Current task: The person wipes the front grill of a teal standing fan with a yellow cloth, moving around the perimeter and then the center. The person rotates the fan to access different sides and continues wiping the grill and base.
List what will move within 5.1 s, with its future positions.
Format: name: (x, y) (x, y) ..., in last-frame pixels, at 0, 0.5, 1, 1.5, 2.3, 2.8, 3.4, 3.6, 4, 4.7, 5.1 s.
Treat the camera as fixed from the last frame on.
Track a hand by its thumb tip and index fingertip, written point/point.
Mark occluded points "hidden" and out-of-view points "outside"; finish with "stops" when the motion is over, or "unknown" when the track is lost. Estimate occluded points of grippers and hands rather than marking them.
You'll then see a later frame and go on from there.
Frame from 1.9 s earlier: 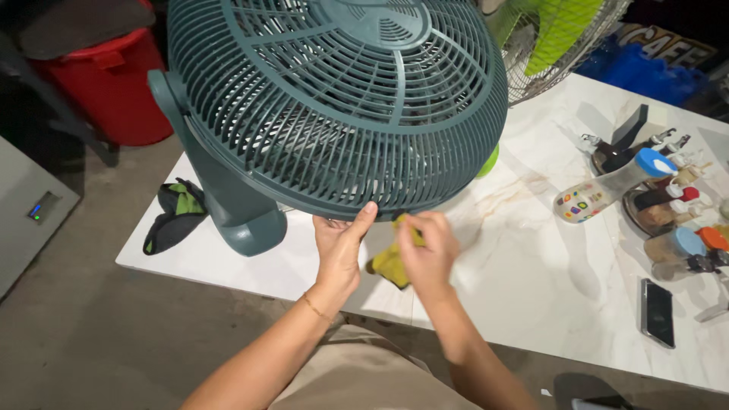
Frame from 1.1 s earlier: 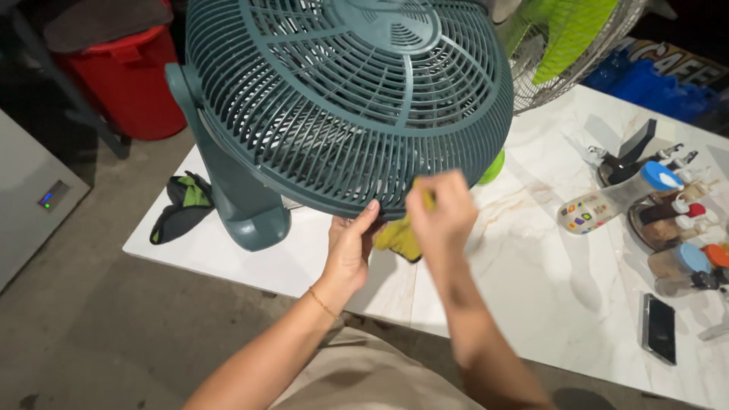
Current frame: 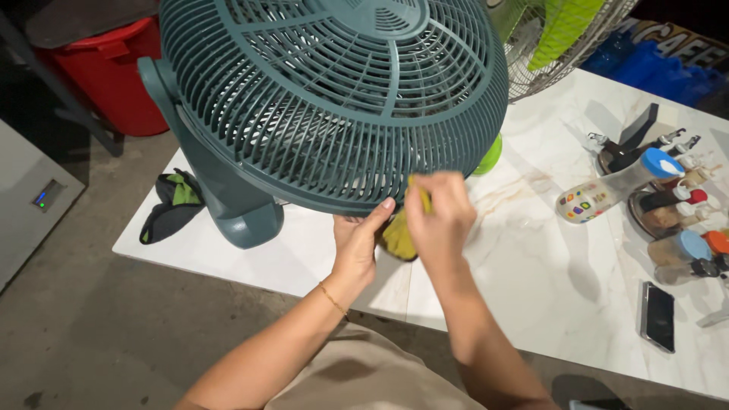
teal fan: (326, 98) (330, 96) (331, 95) (339, 101) (341, 99) (341, 101) (343, 101) (347, 100) (354, 99) (347, 96) (330, 85)
yellow cloth with dark backing: (402, 230) (402, 227) (407, 217) (393, 242) (419, 210) (419, 238) (431, 204) (424, 226) (410, 243) (455, 198) (450, 205)
left hand: (390, 203)/(371, 184) (393, 203)/(373, 185) (393, 204)/(373, 184) (392, 204)/(378, 192) (392, 202)/(370, 183) (401, 208)/(378, 190) (395, 210)/(377, 192) (395, 211)/(379, 192) (394, 209)/(378, 198) (157, 126)/(143, 113) (148, 118)/(165, 95)
right hand: (415, 186)/(416, 178) (424, 183)/(417, 170) (423, 163)/(425, 156) (409, 210)/(409, 202) (431, 152)/(437, 150) (434, 204)/(440, 199) (437, 145)/(439, 138) (435, 177)/(438, 169) (430, 209)/(433, 212) (500, 145)/(468, 138) (491, 153)/(462, 138)

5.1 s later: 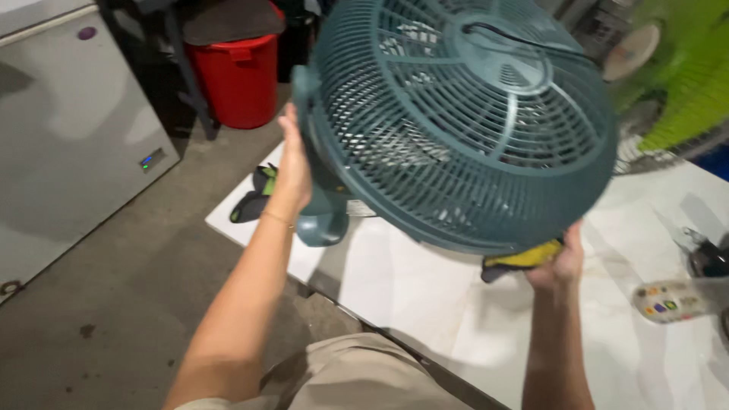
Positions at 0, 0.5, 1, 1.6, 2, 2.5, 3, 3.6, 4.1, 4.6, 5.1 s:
teal fan: (451, 123) (427, 122) (404, 127) (404, 127) (403, 140) (408, 131) (403, 136) (409, 132) stops
yellow cloth with dark backing: (522, 257) (473, 283) (437, 307) (414, 296) (400, 288) (409, 265) (408, 260) (406, 267) (413, 270) (407, 274) (407, 269)
left hand: (280, 120)/(292, 104) (270, 78)/(291, 72) (347, 244)/(354, 240) (411, 279)/(409, 277) (397, 225)/(393, 208) (398, 230)/(379, 214) (395, 229)/(377, 214) (394, 228)/(381, 216) (394, 229)/(382, 217) (392, 234)/(377, 222) (389, 237)/(374, 222)
right hand: (579, 215)/(549, 194) (540, 257)/(512, 241) (461, 272)/(465, 276) (438, 263)/(443, 254) (443, 239)/(448, 243) (449, 220)/(456, 216) (436, 242)/(442, 225) (444, 227)/(446, 220) (457, 232)/(459, 233) (451, 241)/(452, 240) (441, 247)/(444, 247)

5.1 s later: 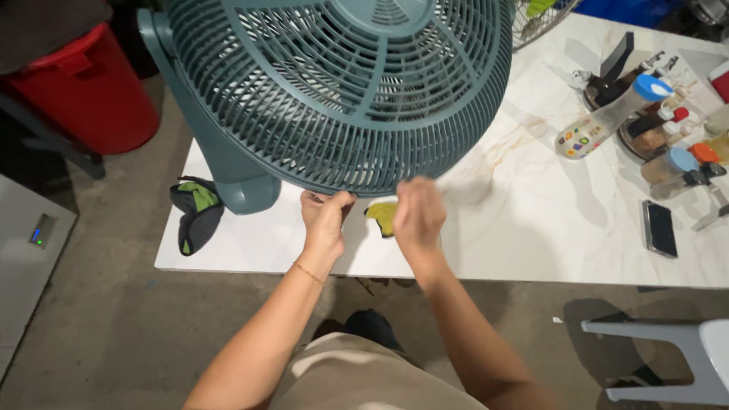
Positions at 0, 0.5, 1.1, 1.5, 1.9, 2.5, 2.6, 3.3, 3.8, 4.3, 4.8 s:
teal fan: (333, 87) (343, 90) (367, 93) (383, 94) (391, 94) (384, 95) (383, 89) (378, 80) (366, 83) (383, 91) (383, 91)
yellow cloth with dark backing: (383, 218) (410, 222) (428, 193) (438, 223) (445, 222) (443, 217) (439, 221) (433, 215) (436, 198) (457, 219) (457, 243)
left hand: (351, 195)/(330, 187) (394, 194)/(381, 175) (393, 192)/(380, 181) (404, 187)/(392, 181) (399, 186)/(379, 190) (412, 190)/(386, 179) (410, 187)/(379, 182) (416, 190)/(394, 171) (410, 188)/(393, 175) (439, 207)/(435, 202) (462, 199)/(458, 202)
right hand: (404, 184)/(407, 183) (421, 193)/(427, 182) (430, 128)/(425, 121) (436, 181)/(429, 175) (444, 183)/(445, 183) (446, 185)/(445, 177) (446, 187)/(446, 175) (440, 172)/(440, 164) (434, 133)/(436, 123) (468, 176)/(460, 166) (464, 214)/(462, 197)

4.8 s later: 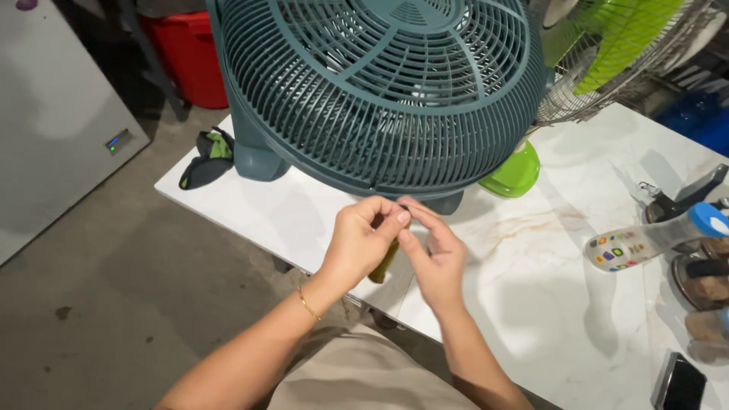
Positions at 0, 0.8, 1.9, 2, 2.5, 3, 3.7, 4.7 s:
teal fan: (374, 89) (361, 89) (344, 71) (342, 67) (341, 66) (346, 70) (375, 91) (368, 75)
yellow cloth with dark backing: (384, 260) (383, 225) (379, 221) (376, 229) (365, 199) (365, 223) (394, 215) (396, 224)
left hand: (404, 215)/(402, 219) (372, 190)/(355, 161) (370, 189)/(352, 168) (369, 187)/(351, 166) (367, 187)/(355, 165) (367, 184)/(348, 165) (384, 189)/(364, 179) (388, 190)/(364, 176)
right hand: (404, 235)/(408, 216) (405, 181)/(413, 180) (404, 172)/(405, 171) (402, 165)/(404, 166) (394, 164)/(389, 142) (387, 207)/(387, 189) (413, 174)/(416, 170) (415, 187)/(411, 181)

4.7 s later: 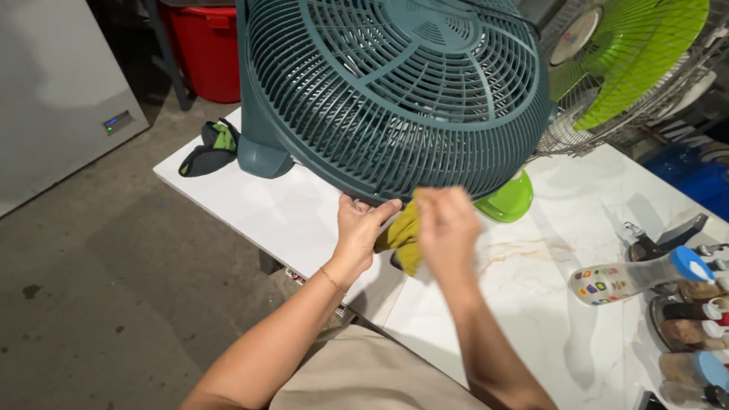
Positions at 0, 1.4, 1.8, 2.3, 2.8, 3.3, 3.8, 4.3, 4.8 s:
teal fan: (390, 91) (389, 85) (400, 87) (430, 80) (430, 80) (414, 88) (395, 77) (358, 77) (354, 60)
yellow cloth with dark backing: (403, 235) (413, 206) (399, 246) (418, 259) (447, 225) (436, 201) (425, 215) (417, 210) (388, 232)
left hand: (396, 202)/(373, 186) (393, 203)/(374, 182) (396, 207)/(379, 198) (438, 218)/(430, 210) (408, 216)/(400, 224) (400, 197)/(381, 174) (394, 199)/(383, 183) (386, 196)/(375, 179) (387, 196)/(373, 169)
right hand: (424, 201)/(421, 195) (429, 142)/(447, 109) (426, 220)/(429, 216) (438, 222)/(442, 214) (461, 179)/(459, 163) (435, 206)/(439, 195) (444, 151)/(444, 146) (433, 145)/(440, 145) (413, 202)/(415, 184)

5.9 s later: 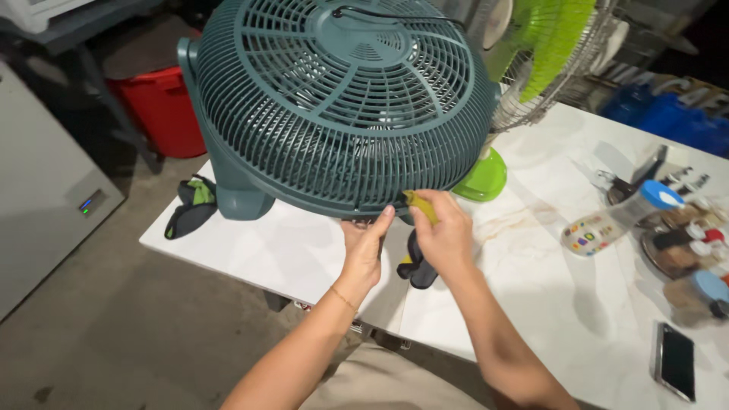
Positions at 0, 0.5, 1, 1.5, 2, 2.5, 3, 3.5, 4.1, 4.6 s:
teal fan: (339, 105) (357, 115) (357, 113) (344, 113) (341, 122) (364, 121) (404, 126) (401, 99) (410, 85) (410, 97)
yellow cloth with dark backing: (417, 246) (420, 204) (423, 239) (412, 214) (406, 217) (430, 251) (410, 265) (455, 244) (446, 203) (440, 211)
left hand: (389, 211)/(365, 193) (395, 204)/(372, 206) (397, 206)/(378, 200) (393, 205)/(374, 203) (392, 208)/(372, 201) (406, 238)/(406, 231) (438, 191)/(438, 188) (434, 171)/(435, 153) (427, 180)/(431, 170) (428, 204)/(431, 197)
right hand: (415, 208)/(419, 194) (410, 151)/(412, 145) (417, 201)/(423, 197) (412, 164)/(408, 153) (415, 181)/(410, 174) (434, 222)/(433, 214) (441, 95)/(444, 68) (422, 90)/(424, 55) (419, 105)/(430, 63) (430, 56)/(444, 18)

